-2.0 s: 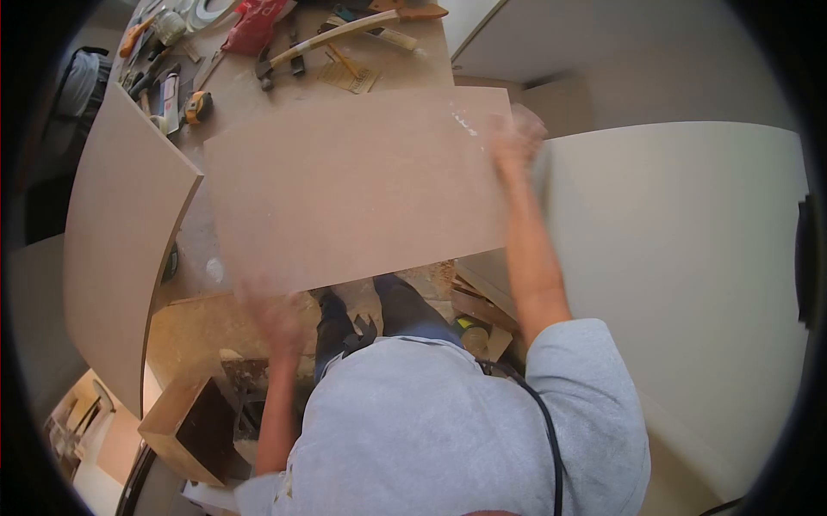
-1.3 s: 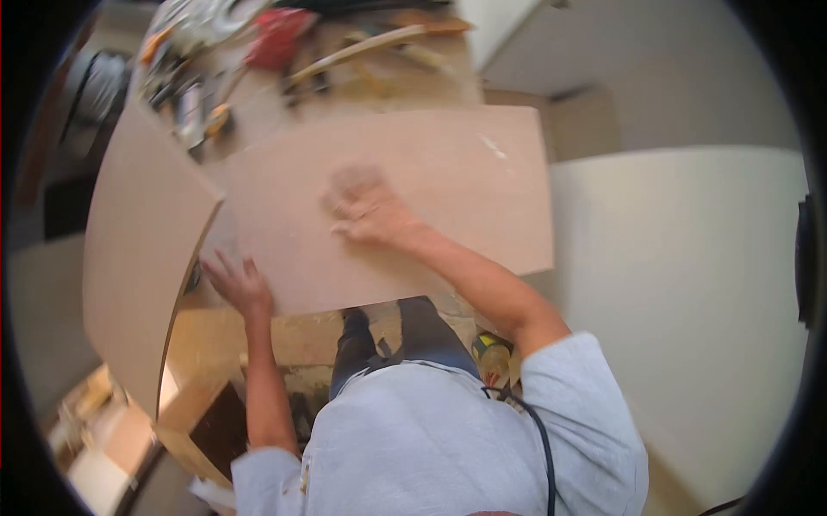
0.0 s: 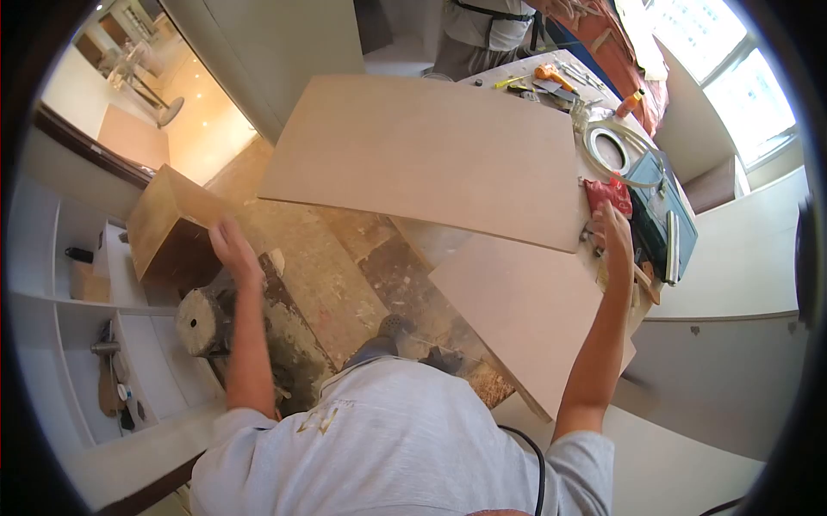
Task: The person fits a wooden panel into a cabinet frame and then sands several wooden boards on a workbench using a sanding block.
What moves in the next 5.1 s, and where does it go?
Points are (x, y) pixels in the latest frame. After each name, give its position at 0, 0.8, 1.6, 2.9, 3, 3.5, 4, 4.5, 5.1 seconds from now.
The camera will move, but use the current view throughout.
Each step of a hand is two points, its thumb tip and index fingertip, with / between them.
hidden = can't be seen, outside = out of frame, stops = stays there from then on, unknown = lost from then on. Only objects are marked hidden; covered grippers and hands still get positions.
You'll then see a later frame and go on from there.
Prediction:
light brown wooden board: (426, 152) (426, 159) (536, 273) (603, 288) (603, 286) (575, 330) (505, 363) (542, 317) (544, 319)
left hand: (227, 213)/(230, 213) (298, 112)/(303, 123) (415, 138)/(439, 82) (566, 170)/(556, 198) (565, 160)/(560, 190) (524, 198)/(529, 225) (455, 281)/(446, 282) (489, 244)/(474, 233) (492, 270)/(470, 224)
right hand: (605, 200)/(594, 206) (567, 176)/(561, 184) (648, 412)/(644, 398) (692, 374)/(680, 376) (694, 369)/(678, 368) (669, 432)/(657, 424) (579, 451)/(565, 451) (612, 399)/(599, 405) (616, 409)/(616, 421)

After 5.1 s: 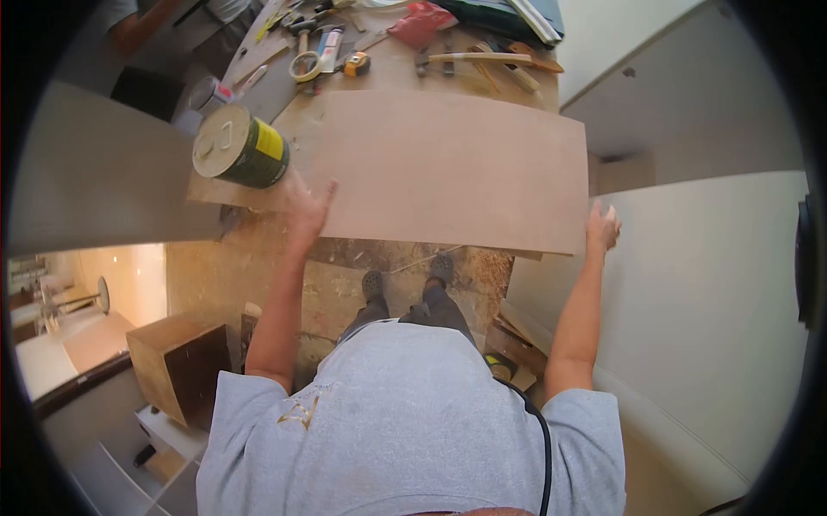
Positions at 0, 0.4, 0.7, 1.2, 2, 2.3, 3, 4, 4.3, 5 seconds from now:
light brown wooden board: (450, 170) (445, 166) (442, 167) (447, 163) (449, 165) (448, 163) (438, 166) (431, 168) stops
left hand: (336, 178)/(291, 162) (341, 211)/(305, 199) (329, 212)/(301, 202) (326, 213)/(307, 203) (321, 208)/(314, 196) (319, 207)/(307, 198) (320, 207)/(304, 200) (387, 223)/(366, 188) stops
right hand: (600, 198)/(612, 210) (575, 208)/(575, 213) (573, 206)/(574, 211) (578, 212)/(577, 216) (580, 214)/(575, 220) (579, 213)/(573, 218) (576, 208)/(575, 206) (449, 189)/(463, 165) (447, 182)/(461, 155) (446, 183)/(459, 157)

